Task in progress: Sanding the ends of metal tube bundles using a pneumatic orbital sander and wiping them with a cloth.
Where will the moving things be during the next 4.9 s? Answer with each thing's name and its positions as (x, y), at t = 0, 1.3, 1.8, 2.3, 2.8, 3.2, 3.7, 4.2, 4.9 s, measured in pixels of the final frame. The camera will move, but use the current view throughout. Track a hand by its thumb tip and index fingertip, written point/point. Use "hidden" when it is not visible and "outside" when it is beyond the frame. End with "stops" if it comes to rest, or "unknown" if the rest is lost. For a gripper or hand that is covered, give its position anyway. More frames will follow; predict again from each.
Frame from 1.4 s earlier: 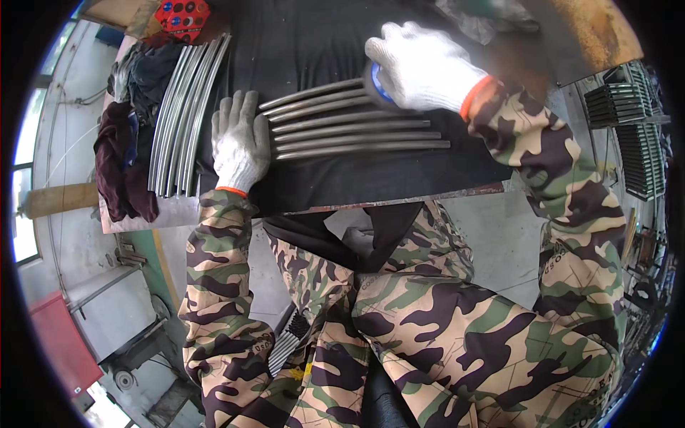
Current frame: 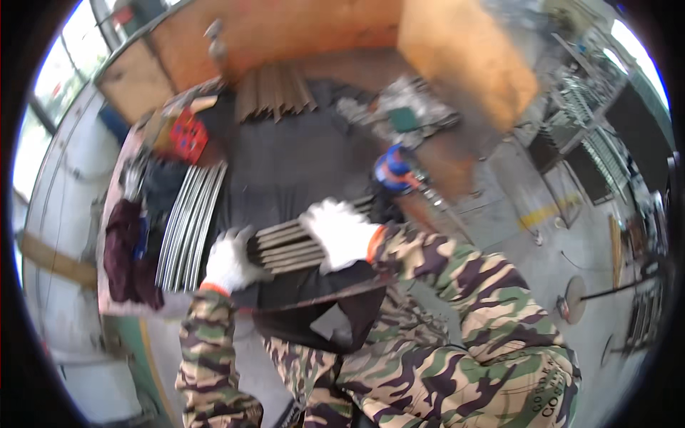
bundle of metal tubes: (305, 240) (302, 243) (307, 277) (365, 115) (441, 162) (337, 200) (293, 225) stops
left hand: (267, 277)/(250, 229) (254, 277)/(244, 261) (232, 309)/(229, 277) (273, 269)/(250, 238) (279, 309)/(252, 272) (279, 264)/(264, 248) (230, 259)/(231, 245) (257, 260)/(238, 221) (270, 256)/(236, 218)
right hand: (325, 263)/(311, 223) (294, 260)/(290, 248) (294, 288)/(294, 276) (342, 190)/(345, 180) (401, 198)/(400, 185) (299, 219)/(298, 207) (271, 263)/(265, 273) (341, 221)/(334, 185) (343, 217)/(332, 179)

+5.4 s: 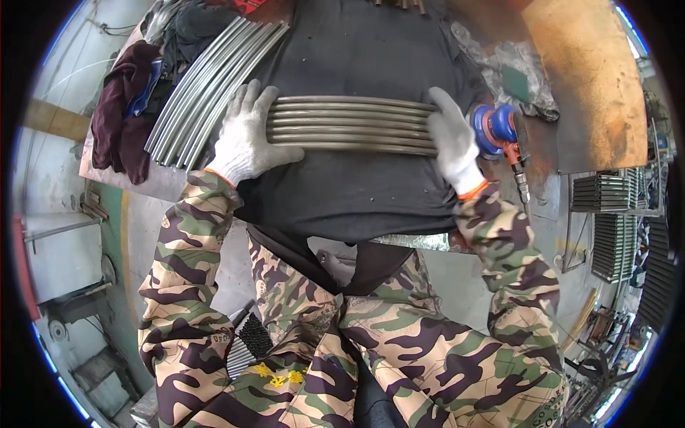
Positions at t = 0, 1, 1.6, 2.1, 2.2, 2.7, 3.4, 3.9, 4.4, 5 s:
blue pneumatic orbital sander: (495, 129) (489, 125) (428, 132) (424, 106) (420, 129) (425, 109) (428, 109) (427, 135) (434, 109) (431, 120)
left hand: (292, 151)/(270, 90) (322, 123)/(305, 82) (332, 112)/(307, 79) (334, 100)/(299, 65) (337, 101)/(304, 67) (336, 95)/(302, 62) (328, 101)/(306, 64) (325, 104)/(308, 66) (330, 106)/(312, 72) (334, 113)/(314, 77)
right hand: (439, 113)/(442, 90) (488, 106)/(496, 97) (436, 111)/(442, 100) (434, 85)/(441, 76) (430, 107)/(437, 97) (436, 85)/(440, 77) (432, 92)/(437, 83) (425, 126)/(421, 108) (423, 96)/(431, 84) (427, 111)/(434, 100)

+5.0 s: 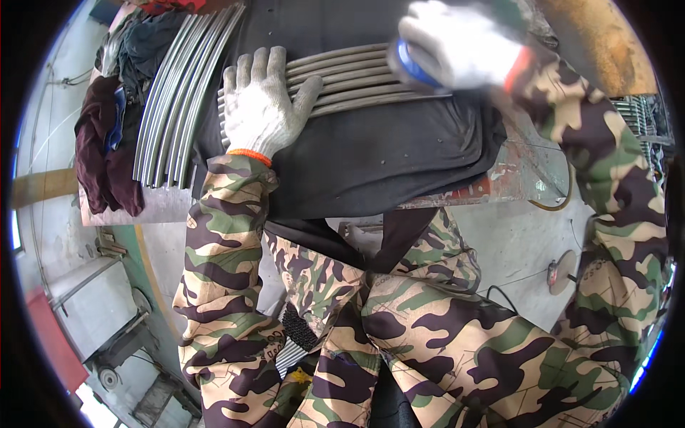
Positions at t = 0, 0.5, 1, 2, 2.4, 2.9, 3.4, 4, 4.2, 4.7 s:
blue pneumatic orbital sander: (418, 60) (413, 67) (377, 73) (352, 61) (364, 45) (378, 84) (369, 50) (400, 45) (422, 72) (412, 51)
left hand: (313, 81)/(281, 51) (314, 80)/(281, 54) (308, 68)/(286, 52) (294, 64)/(278, 46) (296, 62)/(282, 43) (296, 64)/(280, 42) (291, 59)/(279, 44) (288, 60)/(282, 47) (294, 55)/(276, 33) (295, 68)/(274, 45)
right hand: (414, 52)/(419, 39) (410, 55)/(406, 41) (372, 64)/(375, 50) (343, 51)/(346, 37) (356, 39)/(357, 22) (371, 74)/(378, 58) (357, 37)/(362, 24) (395, 33)/(399, 19) (422, 59)/(426, 45) (409, 36)/(410, 23)

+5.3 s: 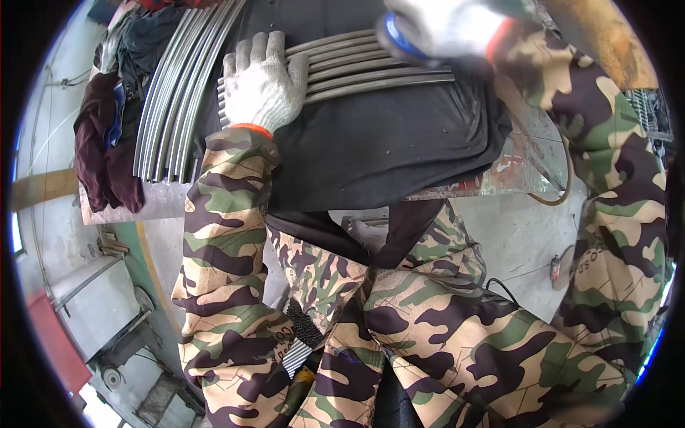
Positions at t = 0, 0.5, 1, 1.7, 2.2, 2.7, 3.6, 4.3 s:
blue pneumatic orbital sander: (408, 35) (398, 55) (419, 32) (424, 41) (403, 33) (400, 55) (366, 36) (349, 43)
left hand: (297, 56)/(279, 37) (298, 53)/(286, 34) (298, 53)/(281, 32) (301, 52)/(283, 30) (301, 50)/(280, 26) (305, 50)/(285, 25) (285, 64)/(268, 38) (282, 49)/(267, 29)
right hand: (403, 22)/(404, 7) (399, 41)/(399, 25) (415, 13)/(421, 4) (419, 26)/(424, 15) (396, 20)/(396, 5) (399, 43)/(399, 28) (359, 27)/(361, 11) (332, 32)/(339, 18)

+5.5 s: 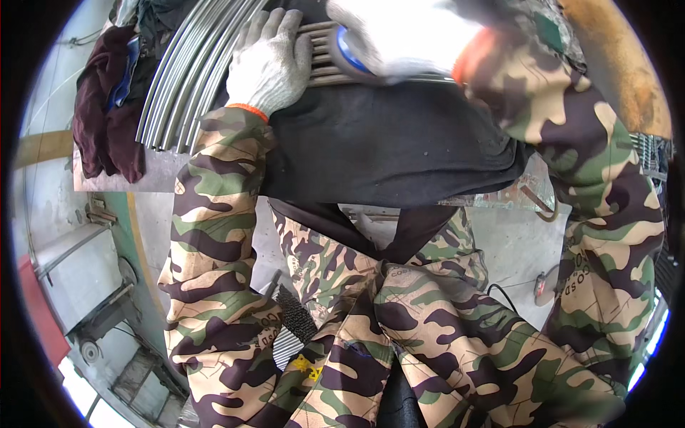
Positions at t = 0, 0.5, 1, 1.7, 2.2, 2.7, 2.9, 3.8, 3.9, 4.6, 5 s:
bundle of metal tubes: (351, 52) (359, 53) (357, 54) (361, 53) (367, 58) (362, 52) (363, 55) (367, 57) (369, 56) (365, 58) (349, 66)
blue pneumatic orbital sander: (361, 50) (379, 18) (399, 54) (358, 60) (396, 23) (441, 51) (448, 40) (464, 36) (462, 46) (444, 45) (399, 63)
left hand: (303, 35)/(294, 13) (305, 41)/(301, 19) (300, 42)/(300, 21) (302, 39)/(299, 14) (304, 46)/(297, 18) (301, 41)/(296, 16) (298, 44)/(293, 14) (301, 51)/(294, 19) (299, 52)/(291, 21) (302, 55)/(295, 25) (302, 61)/(290, 26)
right hand: (350, 24)/(360, 9) (362, 5)/outside (394, 33)/(403, 20) (361, 39)/(363, 25) (382, 8)/outside (441, 31)/(447, 19) (448, 30)/(454, 17) (459, 25)/(465, 15) (459, 36)/(465, 24) (447, 32)/(443, 17) (410, 47)/(406, 29)

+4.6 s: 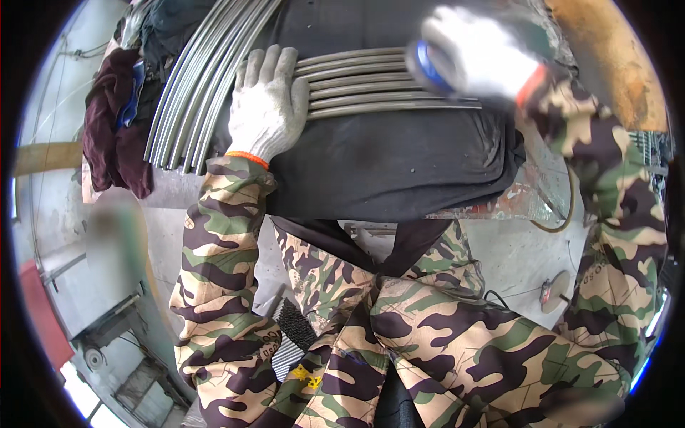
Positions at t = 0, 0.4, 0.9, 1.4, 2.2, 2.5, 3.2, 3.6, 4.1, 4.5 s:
bundle of metal tubes: (360, 81) (344, 89) (355, 86) (349, 82) (356, 86) (374, 77) (356, 83) (350, 83) (348, 79) (338, 82)
blue pneumatic orbital sander: (437, 65) (393, 86) (372, 66) (364, 58) (353, 86) (405, 69) (389, 73) (374, 58) (364, 53) (362, 76)
right hand: (439, 53)/(435, 37) (403, 70)/(399, 52) (361, 56)/(363, 44) (349, 49)/(354, 37) (337, 67)/(340, 54) (384, 60)/(379, 45) (383, 56)/(380, 39) (369, 40)/(368, 27) (355, 45)/(354, 29) (353, 61)/(350, 45)

